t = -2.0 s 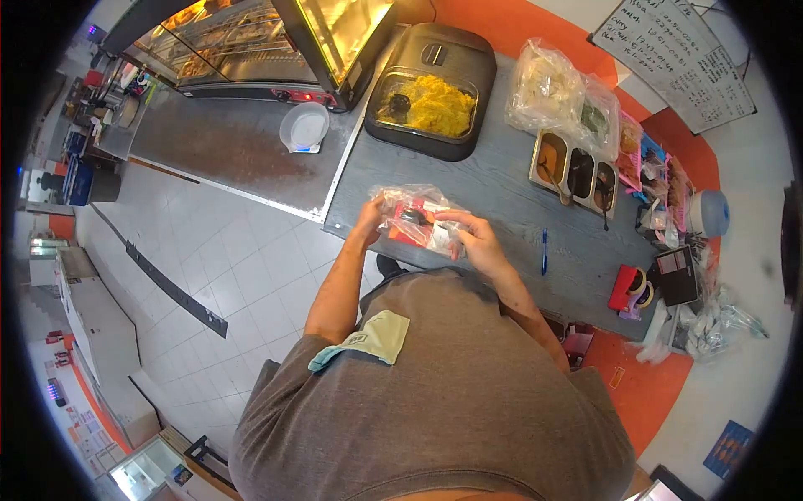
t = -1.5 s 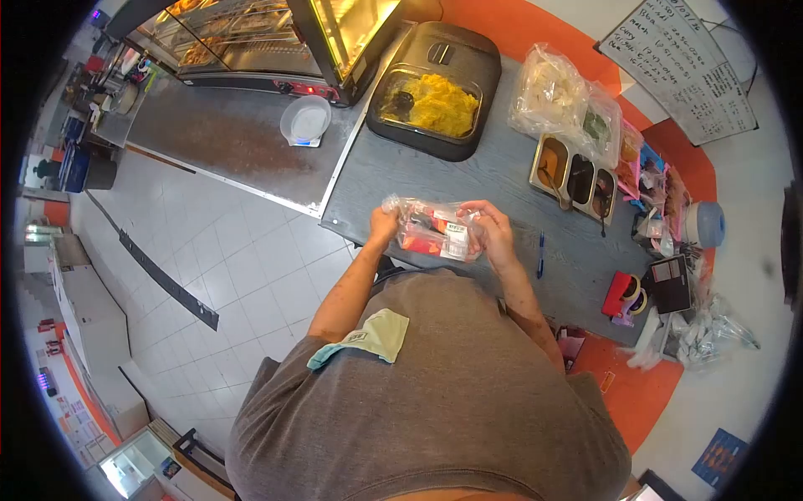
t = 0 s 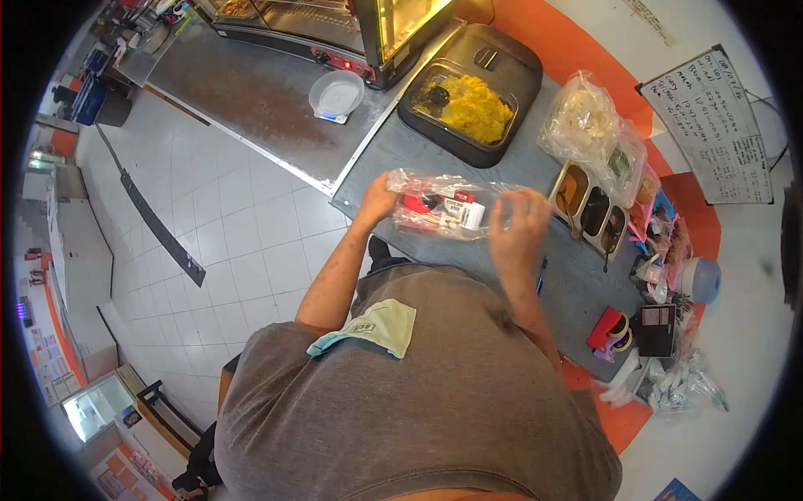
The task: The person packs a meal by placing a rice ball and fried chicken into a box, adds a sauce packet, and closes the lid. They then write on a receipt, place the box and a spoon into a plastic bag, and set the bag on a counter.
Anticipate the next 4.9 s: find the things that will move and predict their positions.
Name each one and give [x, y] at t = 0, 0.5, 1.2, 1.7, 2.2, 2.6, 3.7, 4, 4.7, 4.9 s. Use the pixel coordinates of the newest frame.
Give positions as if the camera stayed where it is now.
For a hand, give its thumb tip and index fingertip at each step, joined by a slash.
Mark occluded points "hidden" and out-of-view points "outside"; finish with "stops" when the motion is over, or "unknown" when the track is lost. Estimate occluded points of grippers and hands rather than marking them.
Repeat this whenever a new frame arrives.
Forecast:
clear plastic bag with red meal box: [442, 209] [418, 202] [436, 209] [451, 216] [432, 208] [454, 225] [640, 313] [572, 259] [519, 269] [526, 273]
left hand: [400, 184]/[396, 178] [362, 193]/[357, 180] [386, 183]/[381, 160] [443, 207]/[455, 178] [434, 228]/[442, 198] [459, 230]/[465, 219] [648, 309]/[653, 294] [575, 258]/[573, 246] [529, 272]/[520, 263] [534, 275]/[525, 263]
right hand: [493, 207]/[499, 197] [412, 228]/[406, 190] [496, 229]/[510, 200] [457, 205]/[474, 187] [457, 217]/[467, 198] [467, 226]/[469, 213] [632, 346]/[642, 317] [645, 282]/[641, 277] [634, 274]/[633, 271] [655, 281]/[654, 279]

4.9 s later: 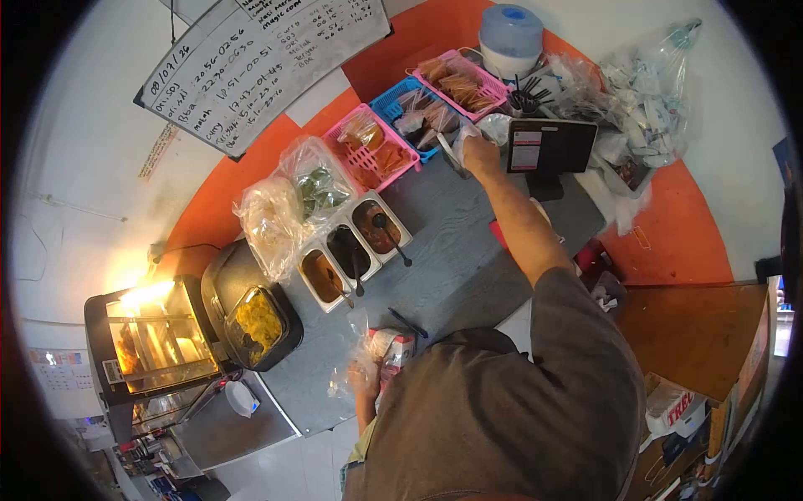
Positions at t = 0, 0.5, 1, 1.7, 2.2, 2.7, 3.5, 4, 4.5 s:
clear plastic bag with red meal box: [381, 354] [381, 354] [381, 354] [377, 360] [393, 378] [488, 477] outside [628, 477] [643, 473]
left hand: [379, 356]/[373, 350] [373, 367]/[380, 366] [378, 368]/[378, 362] [373, 377]/[370, 372] [390, 386]/[390, 387] [482, 491]/[482, 491] outside [631, 488]/[626, 489] [646, 484]/[642, 484]
right hand: [469, 151]/[468, 147] [489, 167]/[494, 163] [472, 148]/[478, 148] [391, 359]/[388, 354] [398, 400]/[397, 397] outside outside [635, 494]/[634, 490] [654, 487]/[651, 485]

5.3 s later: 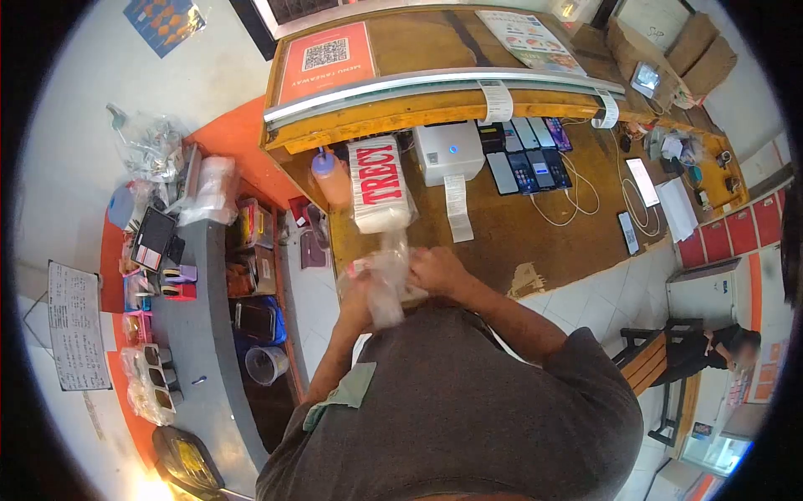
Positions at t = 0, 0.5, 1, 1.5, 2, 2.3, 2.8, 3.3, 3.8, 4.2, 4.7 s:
white printed receipt: [497, 100] [497, 100] [507, 96] [278, 197] [175, 405] [159, 362] [161, 326] [159, 301] [164, 325] [156, 342] [147, 330]
left hand: [387, 291]/[387, 281] [378, 285]/[383, 273] [330, 312]/[320, 294] [234, 389]/[232, 376] [173, 407]/[173, 399] [161, 370]/[165, 361] [162, 328]/[168, 320] [164, 298]/[173, 292] [173, 325]/[181, 318] [163, 342]/[168, 332] [149, 332]/[152, 319]
right hand: [408, 272]/[412, 265] [441, 198]/[446, 188] [505, 99]/[523, 101] [283, 232]/[283, 222] [191, 338]/[193, 335] [179, 268]/[186, 263] [193, 269]/[194, 269] [150, 290]/[151, 288] [178, 270]/[183, 271] [194, 267]/[196, 265] [162, 301]/[167, 302]

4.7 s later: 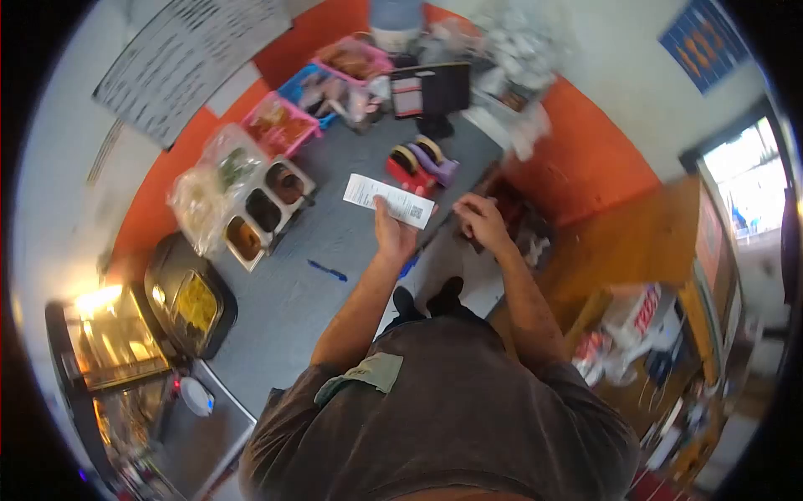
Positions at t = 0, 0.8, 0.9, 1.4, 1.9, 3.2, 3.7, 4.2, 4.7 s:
clear plastic bag with red meal box: [598, 354] [598, 354] [598, 354] [591, 361] [621, 407] [729, 294] stops
white printed receipt: [389, 202] [594, 374] [595, 372] [594, 367] [620, 410] [730, 308] stops
laminated menu sheet: [734, 330] [734, 330] [734, 330] [734, 330] [734, 330] [731, 326] [752, 351] hidden [751, 395]
left hand: [376, 198]/[390, 185] [580, 317]/[579, 319] [585, 321]/[581, 321] [592, 332]/[586, 335] [613, 370]/[613, 378] [604, 352]/[600, 350] [590, 384]/[588, 379] [563, 421]/[560, 411] [640, 399]/[635, 387]
right hand: [459, 204]/[459, 211] [573, 400]/[568, 401] [574, 399]/[568, 399] [566, 382]/[577, 381] [603, 420]/[605, 414] [726, 352]/[729, 353] [758, 367]/[761, 369] unknown

